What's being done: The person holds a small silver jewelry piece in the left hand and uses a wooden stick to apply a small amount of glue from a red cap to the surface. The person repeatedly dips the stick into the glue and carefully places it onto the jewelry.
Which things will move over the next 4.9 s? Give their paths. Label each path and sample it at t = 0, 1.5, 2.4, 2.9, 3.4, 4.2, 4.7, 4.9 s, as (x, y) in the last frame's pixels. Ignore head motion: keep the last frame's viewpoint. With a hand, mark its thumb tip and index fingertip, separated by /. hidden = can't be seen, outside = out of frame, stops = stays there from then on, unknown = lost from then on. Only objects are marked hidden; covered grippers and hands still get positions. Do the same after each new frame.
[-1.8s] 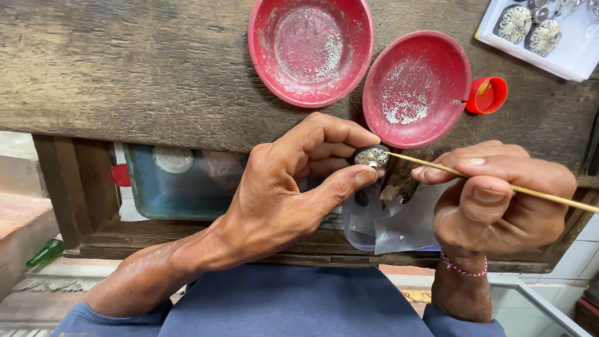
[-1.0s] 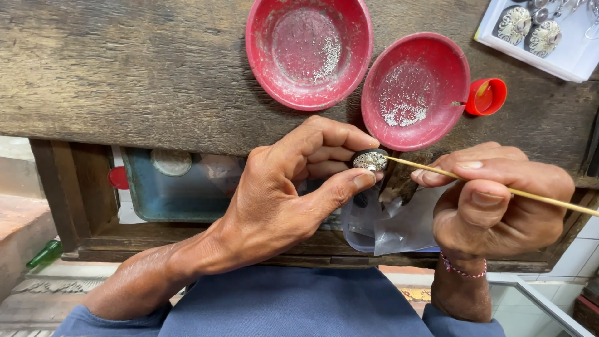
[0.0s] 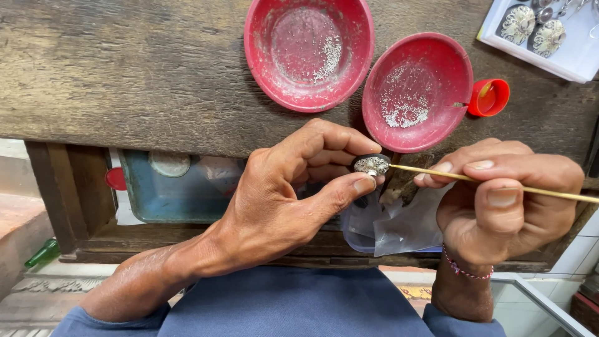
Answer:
right hand: (502, 176)/(483, 168) (497, 168)/(474, 163) stops

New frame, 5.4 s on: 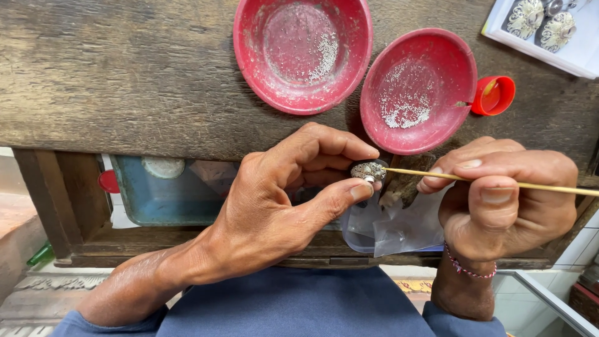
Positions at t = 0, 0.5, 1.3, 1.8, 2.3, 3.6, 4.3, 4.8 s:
thin wooden stick: (491, 181) (493, 180) (495, 181) (494, 180) (495, 184) (490, 187) (505, 196) (524, 168)
right hand: (496, 175)/(477, 169) (497, 174)/(477, 168) (508, 174)/(482, 166) (499, 175)/(474, 163) (497, 176)/(477, 169) (485, 180)/(472, 172) (483, 190)/(473, 179) (514, 155)/(499, 148)

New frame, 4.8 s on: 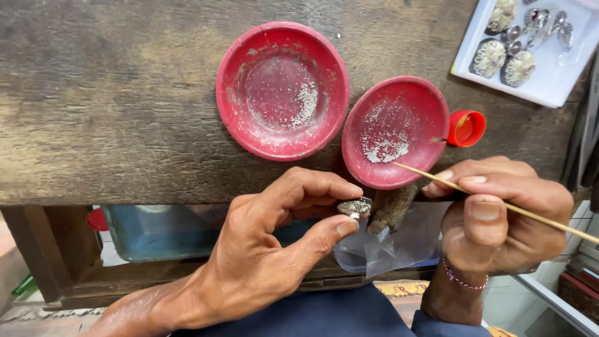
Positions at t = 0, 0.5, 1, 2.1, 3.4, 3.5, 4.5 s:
thin wooden stick: (496, 201) (491, 197) (486, 197) (491, 186) (491, 184) (491, 185) (475, 225)
right hand: (486, 191)/(474, 180) (476, 184)/(470, 177) (470, 184)/(463, 176) (483, 174)/(481, 168) (477, 173)/(478, 169) (479, 174)/(480, 169) (480, 226)/(461, 208)

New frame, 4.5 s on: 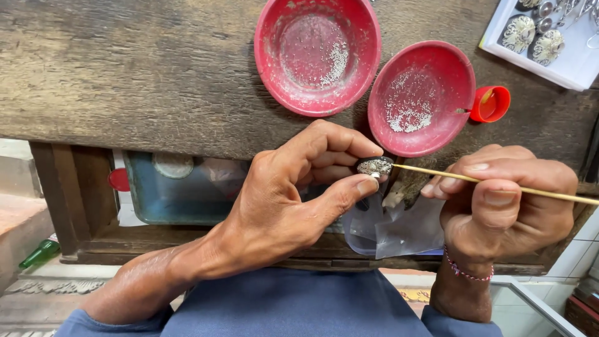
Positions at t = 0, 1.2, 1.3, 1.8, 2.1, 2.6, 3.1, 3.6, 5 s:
thin wooden stick: (496, 183) (496, 182) (495, 182) (493, 182) (494, 182) (492, 183) (495, 181) (530, 178) (518, 159)
right hand: (503, 179)/(482, 172) (489, 176)/(472, 166) (489, 177)/(472, 167) (489, 179)/(475, 168) (487, 177)/(473, 166) (492, 178)/(480, 170) (500, 175)/(482, 166) (514, 163)/(500, 155) (508, 145)/(498, 145)

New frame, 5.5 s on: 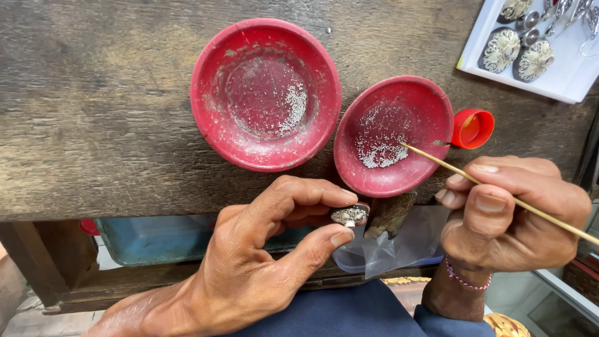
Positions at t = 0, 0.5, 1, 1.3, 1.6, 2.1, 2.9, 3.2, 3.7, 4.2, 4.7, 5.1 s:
thin wooden stick: (500, 192) (497, 191) (496, 192) (499, 192) (498, 192) (499, 193) (477, 235) (479, 235) (478, 230) (476, 230) (475, 230) (506, 229)
left hand: (344, 234)/(346, 198) (343, 236)/(345, 199) (345, 235)/(347, 198) (344, 237)/(345, 197) (345, 237)/(346, 198) (345, 236)/(347, 200) (342, 246)/(343, 211) stops
right hand: (496, 180)/(484, 174) (494, 178)/(484, 174) (493, 180)/(483, 175) (496, 181)/(487, 174) (495, 179)/(483, 173) (491, 182)/(481, 174) (479, 233)/(464, 213) (469, 228)/(457, 209) (465, 225)/(449, 204) (466, 229)/(453, 207) (466, 229)/(451, 206) (512, 230)/(496, 205)

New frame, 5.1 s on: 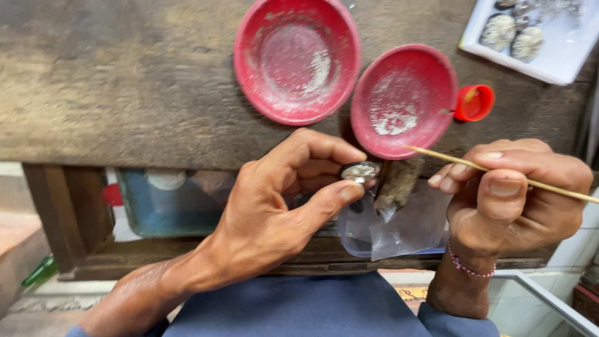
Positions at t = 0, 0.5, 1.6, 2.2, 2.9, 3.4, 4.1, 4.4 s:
thin wooden stick: (503, 174) (590, 169) (577, 160) (477, 207) (477, 211) (476, 203) stops
right hand: (507, 167)/(494, 160) (568, 135)/(550, 136) (566, 139)/(547, 134) (475, 196)/(468, 187) (455, 199)/(440, 187) (460, 192)/(440, 184) (465, 193)/(443, 181) (463, 196)/(442, 185)

